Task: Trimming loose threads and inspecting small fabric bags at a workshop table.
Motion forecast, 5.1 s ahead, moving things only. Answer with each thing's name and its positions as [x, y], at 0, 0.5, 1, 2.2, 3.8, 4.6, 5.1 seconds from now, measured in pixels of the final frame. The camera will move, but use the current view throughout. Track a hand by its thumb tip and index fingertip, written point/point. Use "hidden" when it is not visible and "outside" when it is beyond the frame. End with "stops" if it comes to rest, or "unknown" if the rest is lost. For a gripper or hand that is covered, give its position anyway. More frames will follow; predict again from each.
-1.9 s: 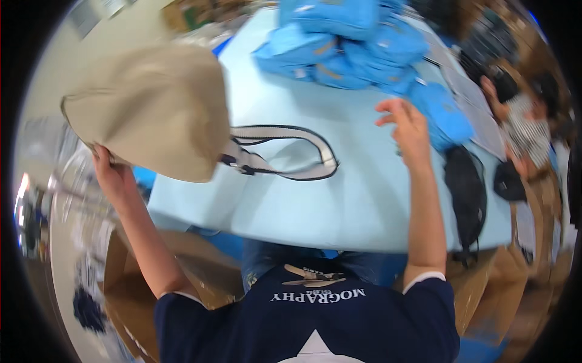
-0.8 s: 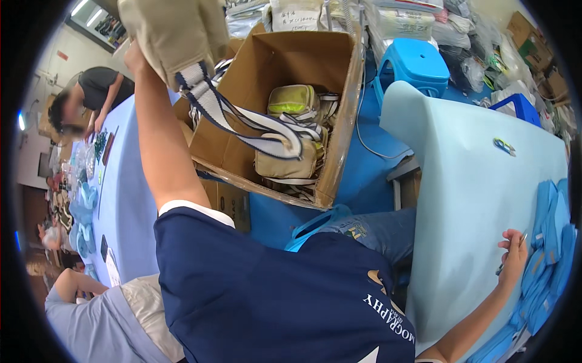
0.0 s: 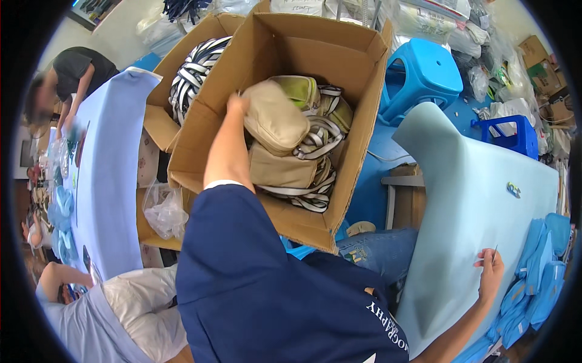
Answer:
beige shoulder bag with striped strap: [275, 116] [282, 117] [345, 121] stops
blue zippered fabric pouch: [476, 348] [476, 348] [476, 348] [494, 354] [492, 282] [499, 289] [485, 299]
thread snips with blue-green handle: [494, 257] [493, 243] hidden hidden [488, 305] [492, 309] [493, 308]
left hand: [250, 99]/[238, 94] [301, 135]/[291, 121] [280, 106]/[277, 100] [493, 305]/[493, 298] [499, 280]/[499, 278] [507, 281]/[505, 277] [506, 266]/[502, 268]
right hand: [491, 249]/[484, 254] [488, 235]/[482, 241] [486, 268]/[486, 265] outside [480, 313]/[490, 309] [485, 313]/[488, 312] [490, 304]/[489, 310]

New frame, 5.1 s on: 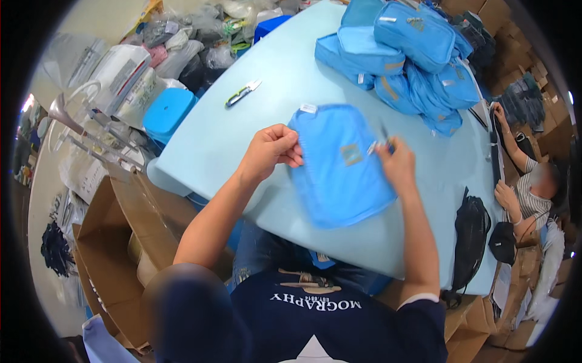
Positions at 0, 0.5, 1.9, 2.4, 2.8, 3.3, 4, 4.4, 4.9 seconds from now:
blue zippered fabric pouch: [344, 165] [358, 164] [351, 182] [346, 185] [346, 185] [350, 184] [350, 187] [356, 188] [357, 192]
thread snips with blue-green handle: [387, 141] [403, 183] [317, 170] [313, 162] [355, 147] [331, 168] [326, 170] [359, 171] [347, 173]
left hand: [297, 134]/[298, 142] [322, 230]/[322, 230] [291, 148]/[292, 153] [287, 146]/[288, 153] [299, 166]/[295, 163] [307, 169]/[308, 169] [307, 174]/[310, 171] [312, 181]/[311, 176] [316, 187]/[316, 174]
right hand: [376, 147]/[389, 147] [399, 192]/[406, 180] [324, 184]/[332, 170] [323, 171]/[330, 163] [355, 159]/[360, 148] [336, 180]/[343, 166] [334, 182]/[337, 169] [349, 182]/[362, 172] [335, 185]/[342, 184]

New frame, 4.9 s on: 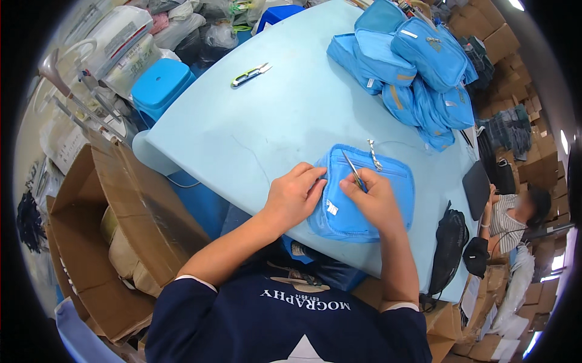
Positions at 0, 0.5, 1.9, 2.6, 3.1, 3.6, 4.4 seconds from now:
thread snips with blue-green handle: [356, 173] [370, 179] [324, 240] [327, 260] [327, 248] [319, 244] [337, 246]
left hand: [323, 183]/[327, 170] [319, 182]/[316, 181] [312, 223]/[311, 223] [244, 168]/[248, 175] [318, 209]/[318, 204] [311, 207]/[310, 206] [282, 175]/[288, 157]
right hand: [344, 184]/[348, 184] [361, 190]/[367, 178] [329, 248]/[317, 251] [336, 269]/[320, 269] [332, 249]/[316, 248] [325, 236]/[309, 242] [319, 260]/[320, 251]

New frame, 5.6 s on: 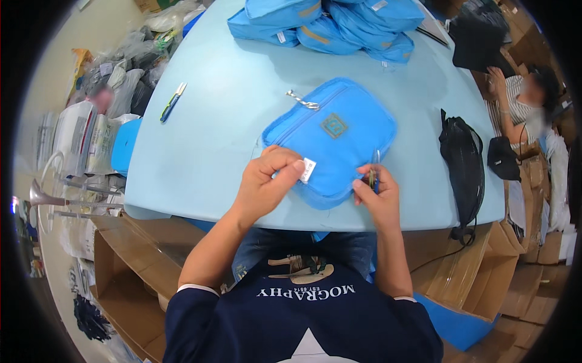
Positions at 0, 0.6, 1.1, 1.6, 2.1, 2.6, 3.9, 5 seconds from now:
blue zippered fabric pouch: [329, 141] [341, 138] [323, 140] [316, 142] [318, 139] [318, 139] [297, 138] [287, 131]
thread snips with blue-green handle: [375, 172] [404, 169] [370, 169] [369, 186] [343, 182] [339, 182] [385, 177] [322, 179]
left hand: [304, 175]/[306, 173] [340, 226]/[345, 208] [310, 197]/[314, 192] [312, 186]/[314, 182] [313, 186]/[316, 182] [312, 188]/[317, 183] [270, 189]/[278, 177] [300, 174]/[299, 170]
right hand: [356, 182]/[360, 171] [392, 172]/[391, 167] [359, 171]/[358, 178] [372, 198]/[376, 171] [358, 192]/[353, 171] [352, 192]/[347, 173] [373, 183]/[381, 181] [336, 190]/[336, 172]

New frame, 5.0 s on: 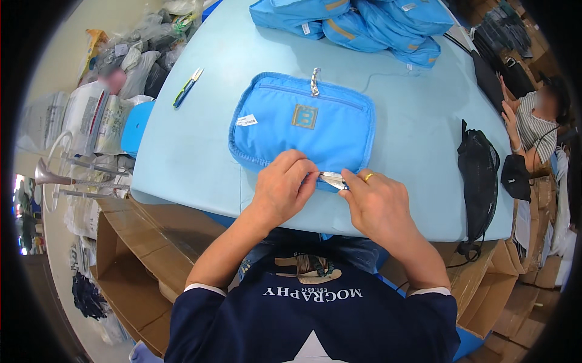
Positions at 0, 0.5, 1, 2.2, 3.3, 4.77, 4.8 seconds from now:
blue zippered fabric pouch: [302, 127] [302, 132] [302, 132] [300, 134] [300, 142] [295, 145] [295, 145]
thread snips with blue-green handle: [336, 181] [367, 192] [346, 204] [347, 203] [319, 200] [322, 205] [322, 205]
left hand: [312, 174]/[313, 170] [322, 197]/[308, 192] [315, 199]/[311, 198] [312, 188]/[308, 187] [306, 216]/[305, 217] [305, 202]/[307, 206] [305, 202]/[307, 206]
right hand: [348, 193]/[350, 175] [365, 204]/[363, 189] [345, 209]/[346, 201] [349, 218]/[344, 196] [330, 209]/[322, 206] [329, 215]/[324, 212] [328, 214]/[323, 211]

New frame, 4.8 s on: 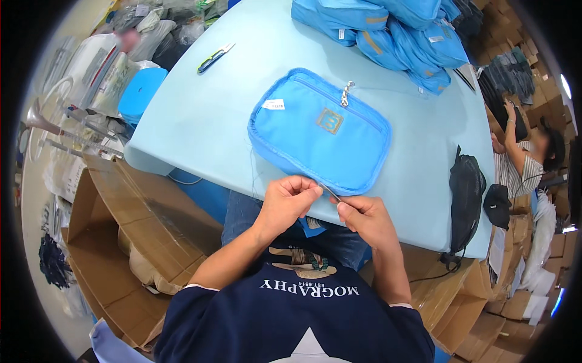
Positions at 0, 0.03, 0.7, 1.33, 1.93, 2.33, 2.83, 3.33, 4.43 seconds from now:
thread snips with blue-green handle: [333, 194] [333, 194] [329, 192] [326, 193] [316, 192] [314, 190] [336, 210] [347, 210] [330, 199]
left hand: [319, 187]/[320, 192] [319, 188]/[320, 192] [311, 186]/[314, 188] [310, 177]/[312, 183] [303, 178]/[304, 184] [302, 177]/[303, 185] [318, 210]/[320, 203] [326, 193]/[327, 196] [320, 193]/[320, 198]
right hand: [340, 204]/[332, 201] [339, 203]/[332, 200] [335, 202]/[328, 198] [337, 204]/[326, 202] [326, 201]/[315, 200] [324, 198]/[315, 198] [352, 215]/[341, 209] [361, 217]/[346, 213] [342, 206]/[330, 207]

